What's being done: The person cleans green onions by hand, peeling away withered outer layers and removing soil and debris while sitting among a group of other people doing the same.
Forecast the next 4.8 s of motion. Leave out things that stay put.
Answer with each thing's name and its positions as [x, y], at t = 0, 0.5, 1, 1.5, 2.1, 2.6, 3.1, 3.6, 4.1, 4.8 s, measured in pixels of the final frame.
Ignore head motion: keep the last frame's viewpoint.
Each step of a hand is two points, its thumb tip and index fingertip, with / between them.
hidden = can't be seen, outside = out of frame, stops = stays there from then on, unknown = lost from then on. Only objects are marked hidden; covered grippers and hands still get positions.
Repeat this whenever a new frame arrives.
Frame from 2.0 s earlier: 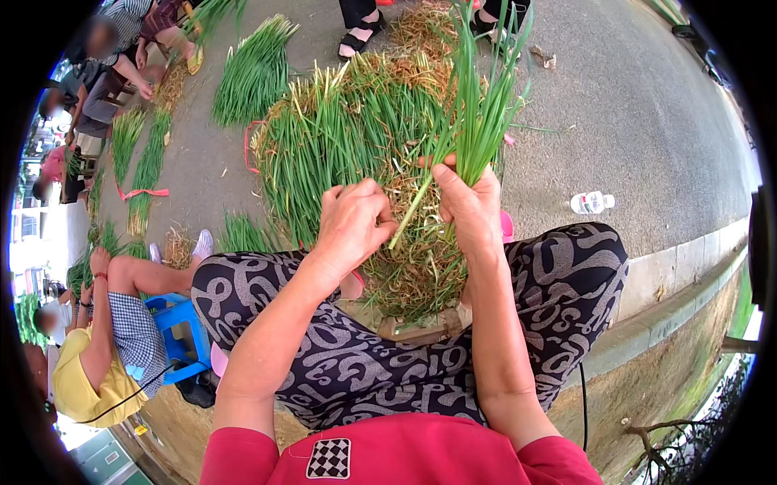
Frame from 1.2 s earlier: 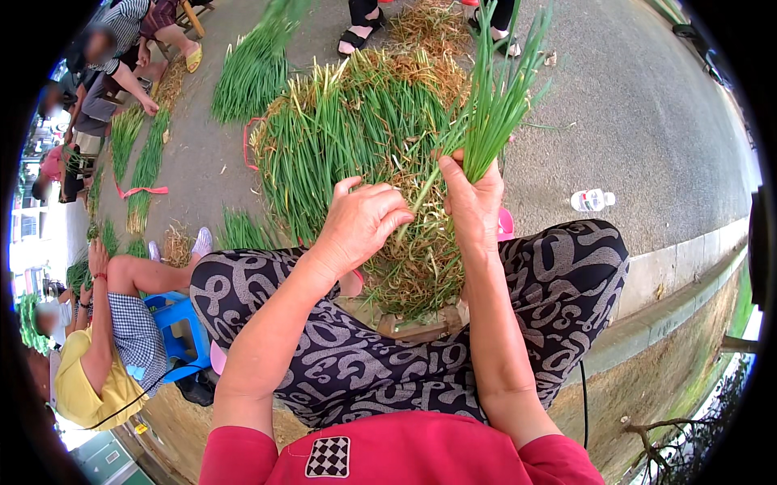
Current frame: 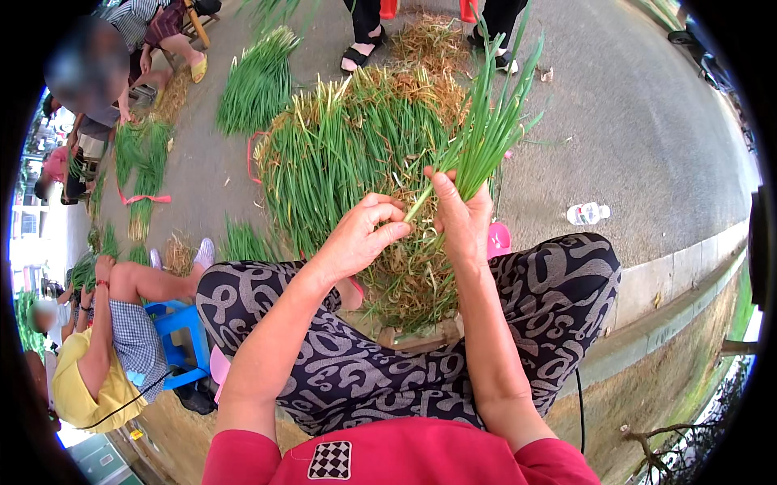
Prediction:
bunch of cleaned green onions: [482, 145] [486, 155] [477, 156] [480, 154] [450, 158] [393, 147] [295, 142] [326, 176] [328, 183] [308, 187]
left hand: [406, 229]/[401, 225] [379, 218]/[386, 203] [372, 200]/[376, 165] [391, 215]/[391, 201] [343, 187]/[395, 197] [381, 194]/[416, 193] [329, 170]/[371, 161] [340, 218]/[365, 208] [333, 224]/[361, 213] [296, 227]/[343, 207]
right hand: [442, 174]/[446, 176] [448, 175]/[453, 170] [449, 177]/[442, 171] [453, 174]/[447, 172] [406, 183]/[399, 186] [377, 220]/[376, 231] [389, 201]/[368, 217] [396, 190]/[392, 193] [365, 218]/[373, 205] [385, 221]/[378, 174]

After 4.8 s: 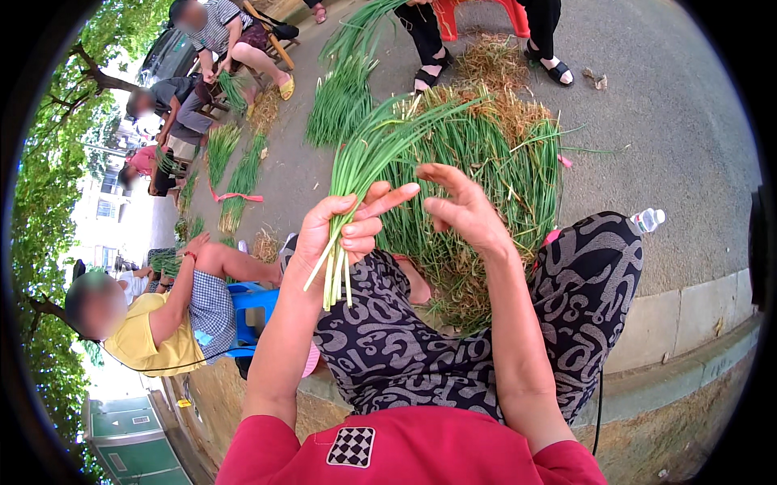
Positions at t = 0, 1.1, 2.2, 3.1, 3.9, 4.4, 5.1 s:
bunch of cleaned green onions: [361, 167] [407, 194] [343, 186] [246, 168] [248, 236] [239, 229] [283, 285]
left hand: [351, 194]/[387, 183] [411, 245]/[413, 235] [331, 220]/[369, 203] [248, 192]/[263, 189] [260, 249]/[261, 259] [252, 243]/[254, 250] [293, 293]/[294, 298]
right hand: [428, 203]/[426, 168] [441, 177]/[434, 184] [432, 228]/[431, 219] [436, 260]/[436, 249] [439, 226]/[434, 224] [453, 225]/[448, 222] [477, 229]/[470, 225]

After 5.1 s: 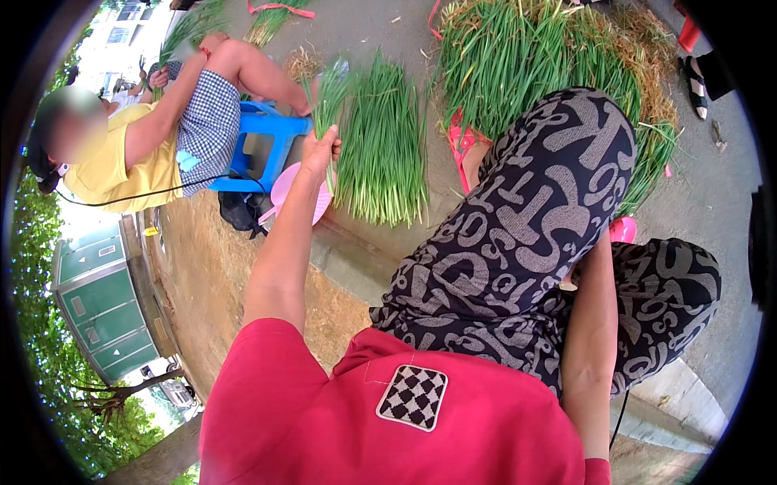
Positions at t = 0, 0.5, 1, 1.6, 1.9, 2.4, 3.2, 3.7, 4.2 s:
left hand: [336, 126]/[334, 132] [331, 160]/[308, 157] [532, 38]/[518, 20] [638, 142]/[635, 129] [609, 136]/[610, 120] outside outside outside outside
right hand: [588, 167]/[579, 157] [596, 173]/[587, 162] [579, 174]/[571, 163] [569, 154]/[554, 143] [552, 147]/[547, 156] [572, 161]/[569, 161] [560, 65]/[559, 65] [559, 30]/[563, 31] [540, 9]/[583, 16]

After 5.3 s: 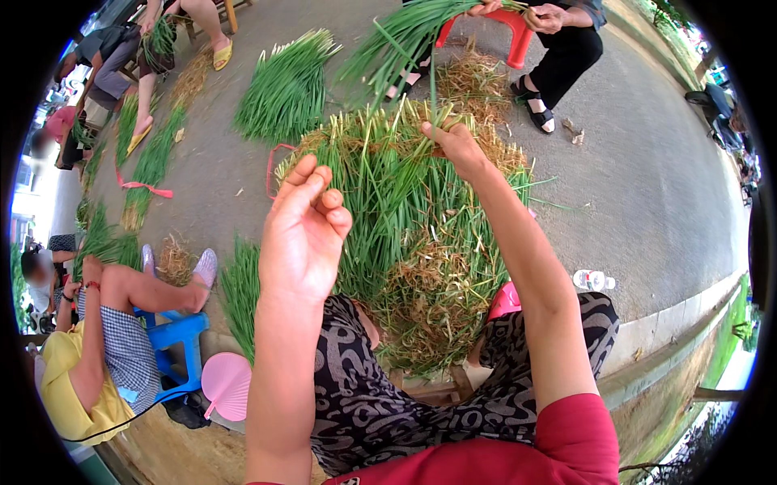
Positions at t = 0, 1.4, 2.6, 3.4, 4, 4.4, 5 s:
small bunch of unpeeled green onions: [410, 164] [622, 206] [408, 187] [471, 175] [453, 185] [447, 187] [431, 193]
left hand: [310, 178]/[311, 156] [425, 177]/[419, 177] [441, 191]/[432, 164] [471, 240]/[486, 222] [471, 241]/[477, 220] [472, 254]/[470, 229] [455, 230]/[456, 213]
right hand: [425, 123]/[423, 132] [695, 189]/[677, 167] [447, 281]/[438, 263] [486, 262]/[461, 259] [476, 263]/[453, 268] [464, 272]/[444, 276] [479, 256]/[470, 257]

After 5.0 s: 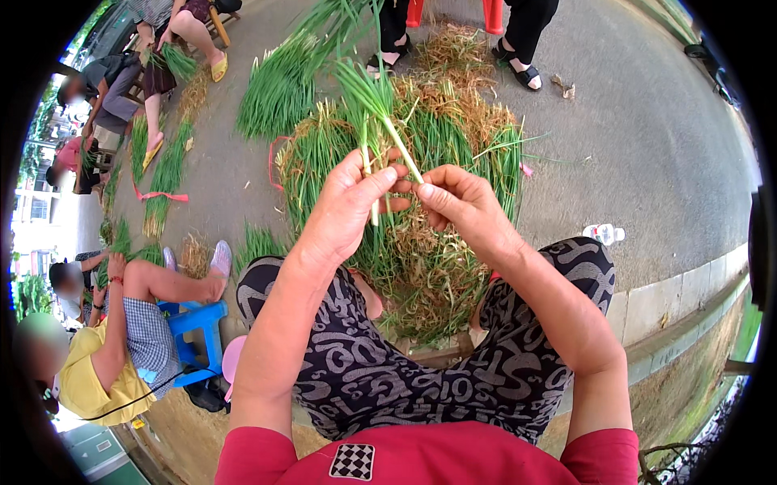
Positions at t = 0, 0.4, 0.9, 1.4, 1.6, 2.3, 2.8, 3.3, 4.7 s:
small bunch of unpeeled green onions: [367, 136] [329, 137] [201, 140] [228, 158] [274, 150] [342, 135] [354, 135] [361, 132] [376, 138]
thick green onion stalk: [384, 115] [410, 107] [392, 105] [487, 66] [463, 72] [400, 135] [386, 144] [397, 152] [414, 166]
left hand: [394, 165]/[399, 152] [324, 138]/[343, 141] [190, 159]/[208, 159] [238, 139]/[239, 137] [287, 137]/[283, 140] [379, 142]/[374, 146] [385, 153]/[374, 149] [393, 158]/[387, 154] [411, 174]/[397, 167]
right hand: [423, 187]/[421, 193] [457, 160]/[443, 168] [476, 149]/[456, 158] [506, 137]/[489, 139] [489, 145]/[472, 146] [402, 221]/[413, 220] [417, 201]/[432, 159] [411, 210]/[411, 211] [424, 201]/[430, 199]

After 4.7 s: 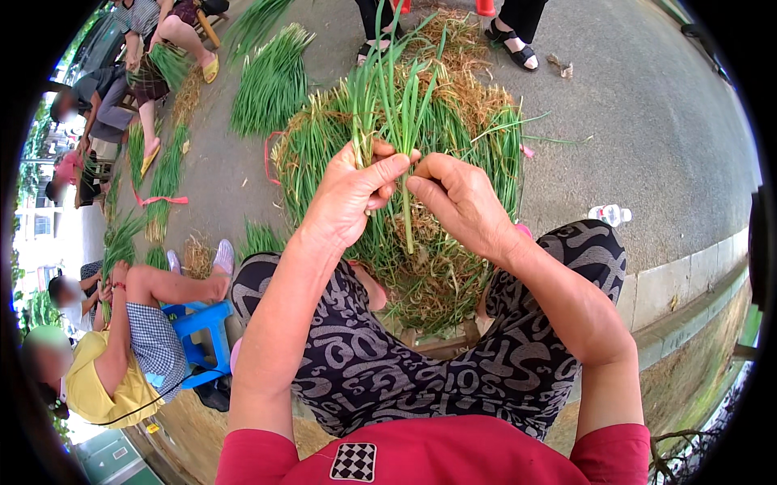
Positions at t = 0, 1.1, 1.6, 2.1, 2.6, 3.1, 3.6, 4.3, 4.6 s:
small bunch of unpeeled green onions: [362, 121] [348, 115] [355, 119] [365, 116] [373, 122] [274, 133] [234, 154] [365, 121] [364, 116]
thick green onion stalk: [404, 148] [387, 143] [397, 150] [454, 148] [456, 135] [513, 107] [526, 111] [463, 141] [465, 135]
thin green onion stalk: hidden hidden hidden hidden [397, 138] [414, 101] [472, 94] [404, 126] [402, 133]
left hand: [401, 156]/[386, 150] [383, 148]/[370, 143] [396, 155]/[381, 151] [369, 135]/[389, 131] [396, 151]/[410, 144] [256, 129]/[273, 127] [238, 133]/[247, 135] [410, 149]/[398, 147] [412, 157]/[394, 148]
right hand: [416, 184]/[424, 182] [433, 230]/[426, 222] [402, 219]/[397, 211] [427, 192]/[425, 176] [427, 169]/[428, 166] [486, 130]/[482, 125] [496, 125]/[493, 117] [429, 162]/[434, 165] [443, 147]/[434, 158]

